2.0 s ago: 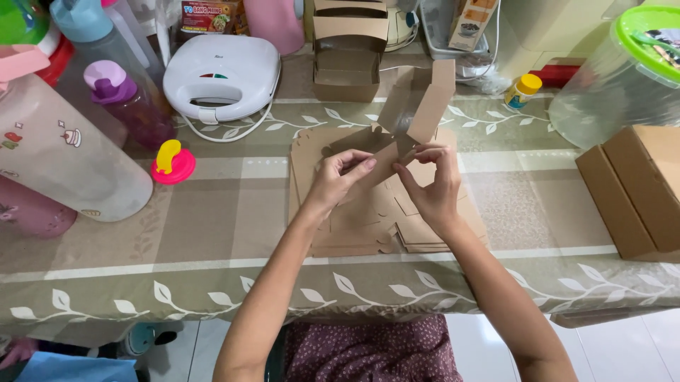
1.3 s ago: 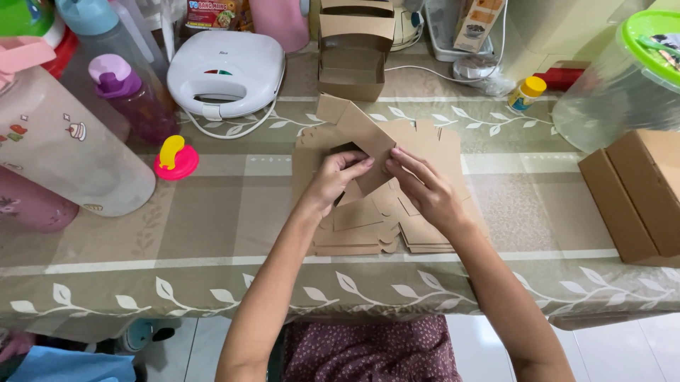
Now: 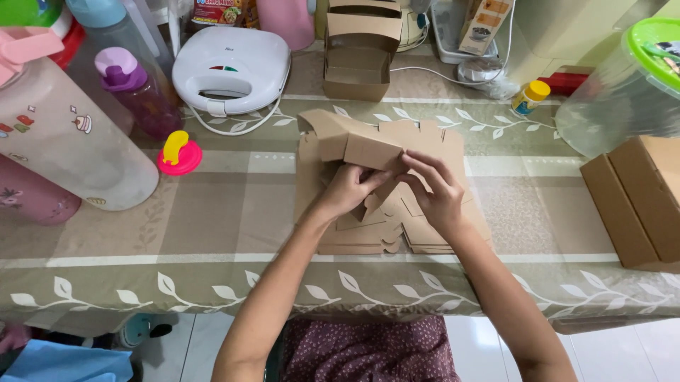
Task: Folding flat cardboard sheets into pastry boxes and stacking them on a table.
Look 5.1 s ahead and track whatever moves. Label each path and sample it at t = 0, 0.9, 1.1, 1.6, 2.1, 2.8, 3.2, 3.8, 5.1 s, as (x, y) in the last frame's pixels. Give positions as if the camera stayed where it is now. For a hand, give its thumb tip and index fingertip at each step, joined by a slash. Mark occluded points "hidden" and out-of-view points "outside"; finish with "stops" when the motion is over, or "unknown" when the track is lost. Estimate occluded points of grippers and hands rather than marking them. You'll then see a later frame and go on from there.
brown cardboard pastry box: (359, 155) (346, 146) (344, 145) (337, 148) (336, 150) (358, 143) (362, 146) (360, 150) (370, 157)
left hand: (393, 169)/(391, 174) (379, 145)/(376, 148) (374, 146)/(369, 152) (379, 133)/(352, 134) (367, 141)/(349, 129) (391, 155)/(389, 161) (393, 162)/(391, 153) (385, 167)/(388, 167) (412, 193)/(406, 177)
right hand: (401, 171)/(405, 158) (384, 190)/(386, 163) (385, 190)/(377, 172) (380, 202)/(366, 190) (403, 193)/(380, 185) (400, 175)/(406, 171) (407, 172)/(414, 175) (408, 170)/(412, 173) (393, 196)/(398, 148)

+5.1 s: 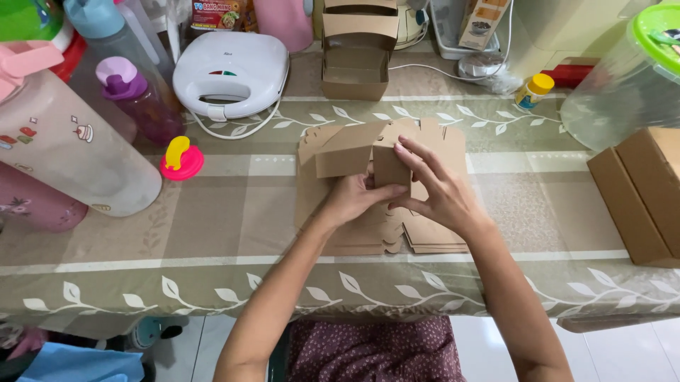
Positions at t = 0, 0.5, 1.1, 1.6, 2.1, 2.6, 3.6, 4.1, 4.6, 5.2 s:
brown cardboard pastry box: (367, 157) (412, 140) (372, 148) (365, 152) (373, 151) (367, 153) (369, 151) (370, 152) (367, 151) (362, 157)
left hand: (409, 192)/(403, 176) (408, 217)/(408, 165) (391, 167)/(382, 152) (391, 165)/(386, 166) (392, 166)/(387, 165) (391, 168)/(387, 166) (391, 168)/(387, 159) (393, 173)/(392, 166) (392, 170)/(388, 163) (388, 184)/(379, 177)
right hand: (391, 195)/(394, 148) (478, 127)/(451, 126) (395, 165)/(403, 161) (406, 166)/(414, 165) (413, 160)/(423, 161) (413, 160)/(424, 161) (416, 156)/(417, 157) (414, 161)/(417, 161) (410, 158)/(421, 146) (405, 163)/(400, 160)

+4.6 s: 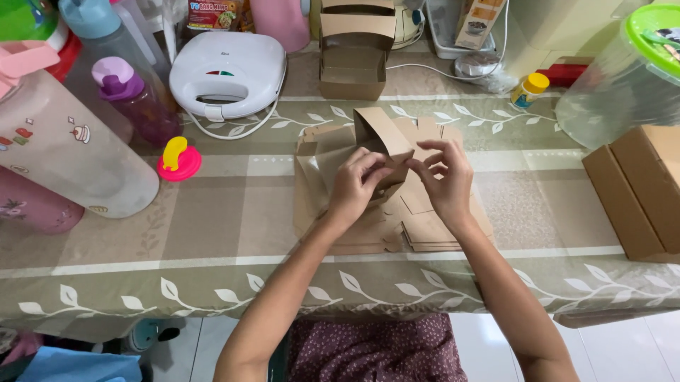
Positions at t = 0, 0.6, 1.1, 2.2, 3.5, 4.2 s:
brown cardboard pastry box: (367, 151) (361, 157) (363, 145) (366, 141) (404, 139) (410, 142)
left hand: (392, 170)/(387, 163) (388, 183)/(378, 177) (390, 162)/(382, 169) (385, 165)/(379, 168) (382, 161)/(380, 153) (371, 155)/(371, 151)
right hand: (409, 158)/(420, 146) (404, 163)/(400, 159) (392, 180)/(404, 165) (411, 163)/(415, 161) (435, 165)/(445, 118) (406, 167)/(403, 158)

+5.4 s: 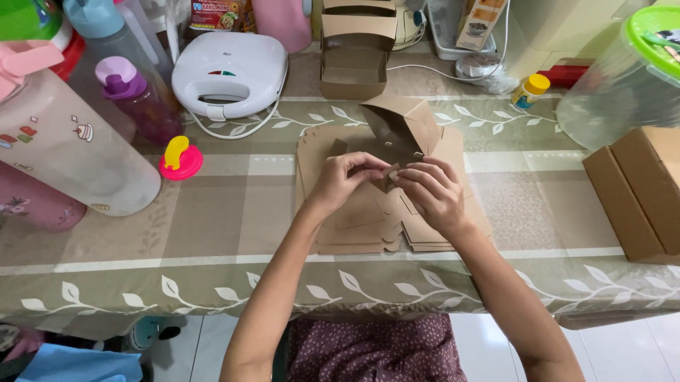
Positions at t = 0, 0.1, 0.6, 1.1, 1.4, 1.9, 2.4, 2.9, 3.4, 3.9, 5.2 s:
brown cardboard pastry box: (393, 144) (393, 145) (393, 143) (390, 144) (390, 145) (388, 144) (388, 144) (390, 147) (380, 147) (374, 151) (382, 145)
left hand: (386, 174)/(391, 167) (385, 173)/(391, 166) (385, 176)/(392, 170) (387, 177)/(391, 170) (389, 176)/(392, 171) (387, 180)/(392, 173) (386, 181)/(392, 173) (388, 193)/(386, 189) (370, 211)/(366, 196) (376, 214)/(366, 201) (386, 199)/(393, 176)
right hand: (400, 183)/(396, 182) (400, 184)/(395, 182) (394, 182)/(392, 182) (395, 180)/(393, 180) (396, 183)/(393, 181) (393, 186)/(391, 183) (392, 185)/(391, 185) (404, 182)/(394, 166) (373, 190)/(368, 195) (375, 196)/(373, 200) (424, 162)/(413, 159)

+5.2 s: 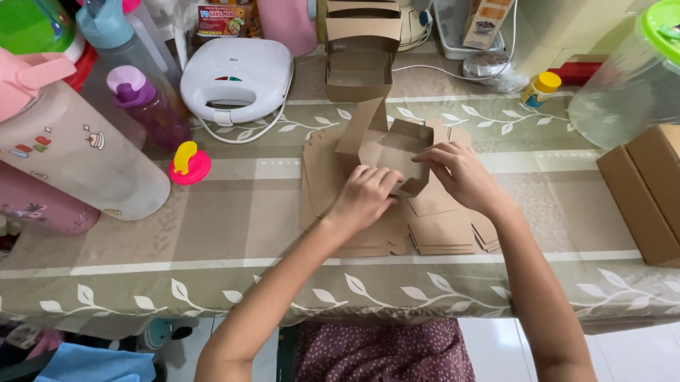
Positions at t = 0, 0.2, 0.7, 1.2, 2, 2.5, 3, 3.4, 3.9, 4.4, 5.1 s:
brown cardboard pastry box: (387, 149) (390, 146) (392, 145) (389, 145) (389, 149) (379, 149) (369, 146) (366, 118) (416, 137) (404, 161) (407, 155)
left hand: (392, 203)/(398, 179) (401, 191)/(402, 184) (406, 189)/(399, 196) (404, 183)/(394, 194) (403, 213)/(405, 191) (410, 204)/(404, 197) (408, 190)/(403, 182) (417, 117)/(405, 122) (370, 115)/(345, 102) (374, 144)/(370, 125) (371, 134)/(359, 135)
right hand: (429, 165)/(418, 162) (416, 184)/(414, 175) (409, 178)/(411, 177) (412, 181)/(411, 178) (411, 194)/(412, 192) (411, 191)/(414, 192) (405, 157)/(393, 142) (431, 164)/(461, 107) (438, 146)/(447, 137) (436, 142)/(433, 130) (435, 155)/(455, 138)

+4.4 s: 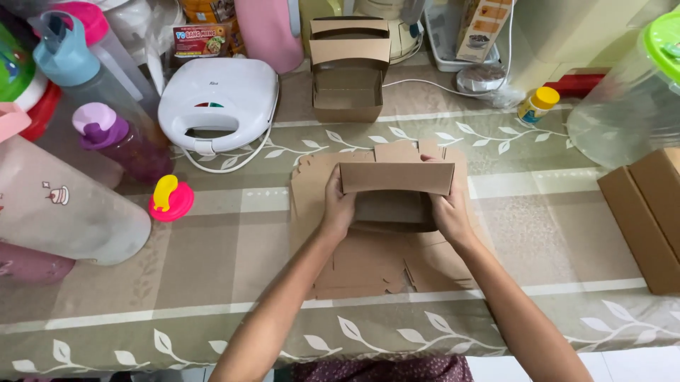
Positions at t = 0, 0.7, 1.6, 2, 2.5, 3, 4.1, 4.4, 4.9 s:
brown cardboard pastry box: (394, 195) (398, 189) (360, 181) (361, 179) (362, 202) (354, 213) (356, 219) (367, 218) (348, 207)
stack of nested cardboard boxes: (348, 72) (348, 72) (348, 71) (374, 50) (374, 115) (383, 128) (370, 151) (374, 153) (336, 144)
left hand: (363, 176)/(357, 156) (358, 171)/(346, 169) (324, 168)/(314, 155) (319, 162)/(310, 153) (317, 160)/(312, 150) (320, 163)/(321, 142) (311, 162)/(310, 145) (319, 168)/(309, 149) (295, 173)/(312, 166)
right hand: (427, 176)/(424, 163) (427, 186)/(448, 167) (344, 118)/(346, 113) (367, 99)/(371, 99) (377, 179)/(375, 181) (378, 191)/(372, 195) (360, 207)/(373, 216) (433, 172)/(435, 165) (397, 170)/(389, 154)

